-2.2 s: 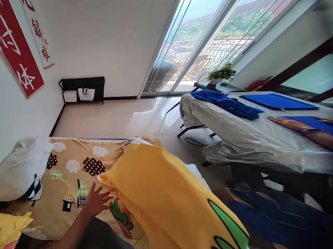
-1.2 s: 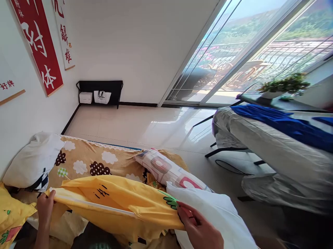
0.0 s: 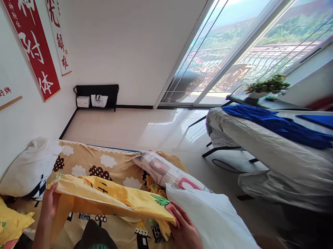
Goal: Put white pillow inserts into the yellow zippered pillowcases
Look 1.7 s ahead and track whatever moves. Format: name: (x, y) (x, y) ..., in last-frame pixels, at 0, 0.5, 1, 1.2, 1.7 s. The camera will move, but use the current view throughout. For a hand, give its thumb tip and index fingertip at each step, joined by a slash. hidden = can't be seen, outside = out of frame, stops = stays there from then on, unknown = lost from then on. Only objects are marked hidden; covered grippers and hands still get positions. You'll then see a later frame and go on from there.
yellow zippered pillowcase with carrot print: (112, 201) (108, 209) (114, 195) (110, 200) (106, 203)
left hand: (59, 183)/(60, 179) (73, 180)/(72, 175) (122, 215)/(113, 196) (104, 192)/(100, 186) (79, 190)/(79, 196)
right hand: (165, 210)/(167, 205) (154, 190)/(154, 188) (113, 186)/(113, 184) (111, 188)/(113, 187) (133, 192)/(133, 183)

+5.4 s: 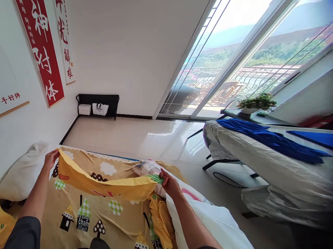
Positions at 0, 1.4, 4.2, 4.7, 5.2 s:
white pillow insert with navy trim: (219, 227) (219, 227) hidden hidden (145, 245)
left hand: (57, 151)/(58, 150) (65, 205)/(62, 202) unknown
right hand: (159, 169)/(164, 175) (137, 240)/(140, 239) unknown

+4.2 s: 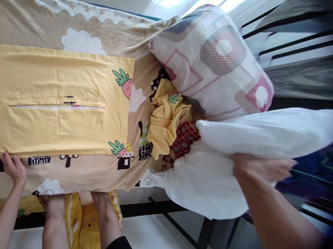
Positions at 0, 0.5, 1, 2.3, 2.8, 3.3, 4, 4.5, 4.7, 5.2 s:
yellow zippered pillowcase with carrot print: (61, 102) (61, 102) (61, 102) hidden (65, 77) (63, 83) (71, 87) (61, 78) (66, 87) (60, 76)
white pillow insert with navy trim: hidden hidden (129, 151) (111, 128) (111, 121) (110, 123) (97, 135) (99, 121) (103, 128) (103, 118)

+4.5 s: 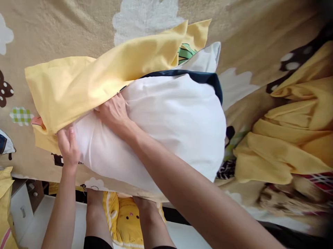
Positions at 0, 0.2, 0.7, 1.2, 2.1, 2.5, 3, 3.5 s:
yellow zippered pillowcase with carrot print: (109, 77) (111, 86) (105, 74) (116, 70) (142, 73) (142, 73) (142, 73) (127, 90)
white pillow insert with navy trim: (159, 128) (159, 135) (162, 124) (145, 127) (127, 151) (110, 154) (104, 149) (73, 158)
left hand: (74, 130)/(72, 124) (69, 138)/(67, 134) (66, 137)/(61, 126) (76, 152)/(49, 143) (174, 154)/(202, 78) (108, 126)/(128, 109) (105, 186)/(116, 173) (60, 190)/(57, 203)

